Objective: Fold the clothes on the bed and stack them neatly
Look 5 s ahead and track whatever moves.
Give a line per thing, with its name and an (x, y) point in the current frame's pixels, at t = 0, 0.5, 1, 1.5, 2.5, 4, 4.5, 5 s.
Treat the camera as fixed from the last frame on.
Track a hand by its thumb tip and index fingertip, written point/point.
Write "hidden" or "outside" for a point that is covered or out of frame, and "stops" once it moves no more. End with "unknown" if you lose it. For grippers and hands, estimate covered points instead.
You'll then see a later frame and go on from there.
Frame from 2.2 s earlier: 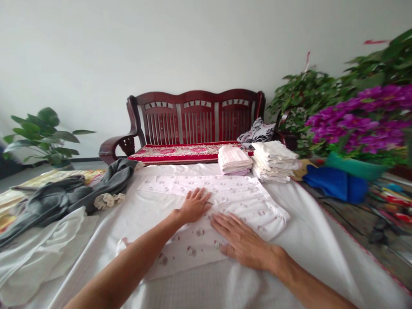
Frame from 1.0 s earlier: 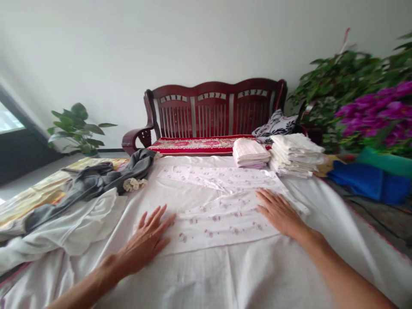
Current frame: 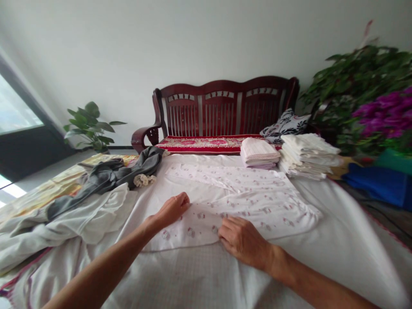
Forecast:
left hand: (187, 205)/(188, 207) (195, 214)/(203, 206) (186, 256)/(197, 227) (158, 224)/(161, 210) (229, 189)/(231, 187) (172, 167)/(169, 168) (168, 165)/(166, 166) (176, 163)/(177, 162)
right hand: (223, 237)/(225, 242) (225, 223)/(223, 227) (227, 220)/(220, 203) (226, 222)/(219, 204) (244, 210)/(239, 194) (262, 182)/(264, 174) stops

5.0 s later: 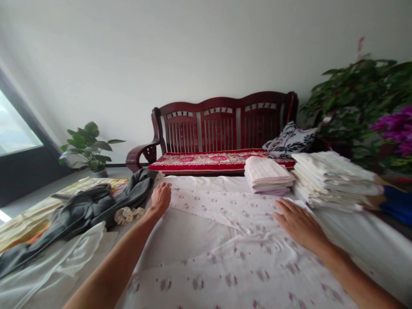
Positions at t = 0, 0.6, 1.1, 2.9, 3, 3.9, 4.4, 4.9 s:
white patterned pajama pants: (235, 239) (236, 239) (236, 239) (234, 245) (234, 246) (234, 211) stops
left hand: (169, 189)/(172, 186) (185, 191)/(184, 184) (197, 198)/(196, 189) outside outside (168, 185)/(168, 188) stops
right hand: (278, 215)/(275, 203) (277, 212)/(274, 201) (277, 210)/(275, 199) (369, 278)/(351, 272) (360, 264)/(344, 257) (301, 198)/(294, 199) (296, 199)/(291, 202) (296, 201)/(295, 204)

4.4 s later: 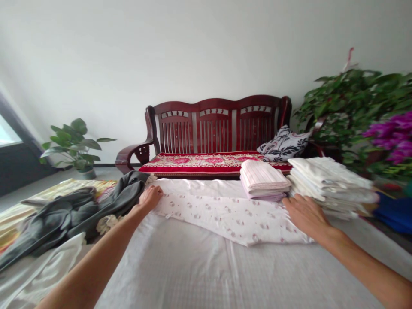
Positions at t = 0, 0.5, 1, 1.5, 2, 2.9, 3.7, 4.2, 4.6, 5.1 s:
white patterned pajama pants: (230, 218) (230, 219) (226, 212) (223, 230) (222, 230) (224, 228) stops
left hand: (161, 192)/(160, 195) (158, 191)/(159, 193) (142, 188)/(144, 188) (133, 225)/(137, 222) (126, 234)/(137, 230) (218, 203)/(220, 204) (231, 202)/(228, 202) (235, 202)/(228, 205) (240, 206)/(234, 210) (235, 198)/(234, 203)
right hand: (292, 205)/(287, 208) (292, 207)/(290, 211) (304, 205)/(299, 206) (332, 246)/(313, 242) (342, 255)/(314, 245) (263, 218)/(257, 212) (265, 220)/(257, 216) (266, 221)/(257, 220) (265, 222)/(256, 219) (266, 223)/(258, 223)

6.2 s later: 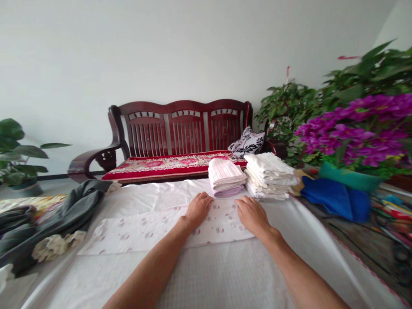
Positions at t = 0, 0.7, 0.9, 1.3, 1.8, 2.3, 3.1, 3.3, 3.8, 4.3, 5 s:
white patterned pajama pants: (192, 225) (192, 225) (192, 225) (192, 225) (192, 225) (194, 224) (201, 226) (199, 227) (198, 227) (195, 228) (186, 229)
left hand: (211, 202)/(215, 203) (216, 210)/(217, 201) (216, 210)/(217, 200) (215, 212)/(218, 199) (190, 223)/(186, 206) (118, 221)/(119, 214) (134, 229)/(133, 209) (124, 236)/(125, 216) (133, 234)/(138, 217) (118, 220)/(131, 214) (108, 220)/(123, 213)
right hand: (241, 207)/(235, 204) (232, 224)/(232, 227) (236, 234)/(235, 233) (234, 225)/(237, 230) (225, 219)/(221, 206) (226, 219)/(221, 206) (142, 227)/(143, 206) (139, 220)/(145, 217) (140, 210)/(142, 210) (132, 208)/(138, 195) (113, 215)/(112, 216)

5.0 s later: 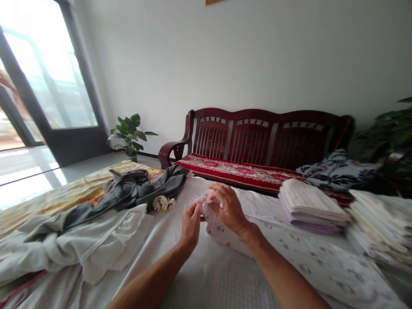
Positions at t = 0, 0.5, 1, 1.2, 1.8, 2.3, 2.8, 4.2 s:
white patterned pajama pants: (283, 247) (283, 247) (284, 245) (286, 245) (285, 245) (283, 245) (284, 246) (265, 244)
left hand: (204, 202)/(209, 202) (204, 204)/(213, 207) (205, 204)/(209, 204) (206, 206)/(211, 203) (209, 212)/(216, 209) (201, 208)/(206, 210) (209, 194)/(203, 202) (205, 213)/(205, 202)
right hand: (209, 201)/(208, 201) (207, 199)/(207, 202) (215, 198)/(217, 199) (219, 195)/(219, 195) (219, 198)/(224, 198) (216, 194)/(220, 190) (207, 191)/(212, 185) (220, 228)/(219, 213)

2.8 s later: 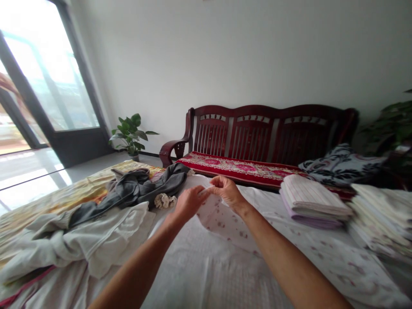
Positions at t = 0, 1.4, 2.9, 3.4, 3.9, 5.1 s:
white patterned pajama pants: (283, 240) (266, 239) (262, 238) (261, 236) stops
left hand: (209, 191)/(204, 199) (206, 210)/(206, 200) (275, 212)/(268, 211) (272, 207)/(268, 207) (279, 233)/(277, 218) (237, 222)/(240, 218)
right hand: (207, 188)/(211, 182) (221, 225)/(220, 210) (313, 255)/(302, 240) (312, 265)/(295, 251) (287, 238)/(287, 223) (300, 239)/(293, 228)

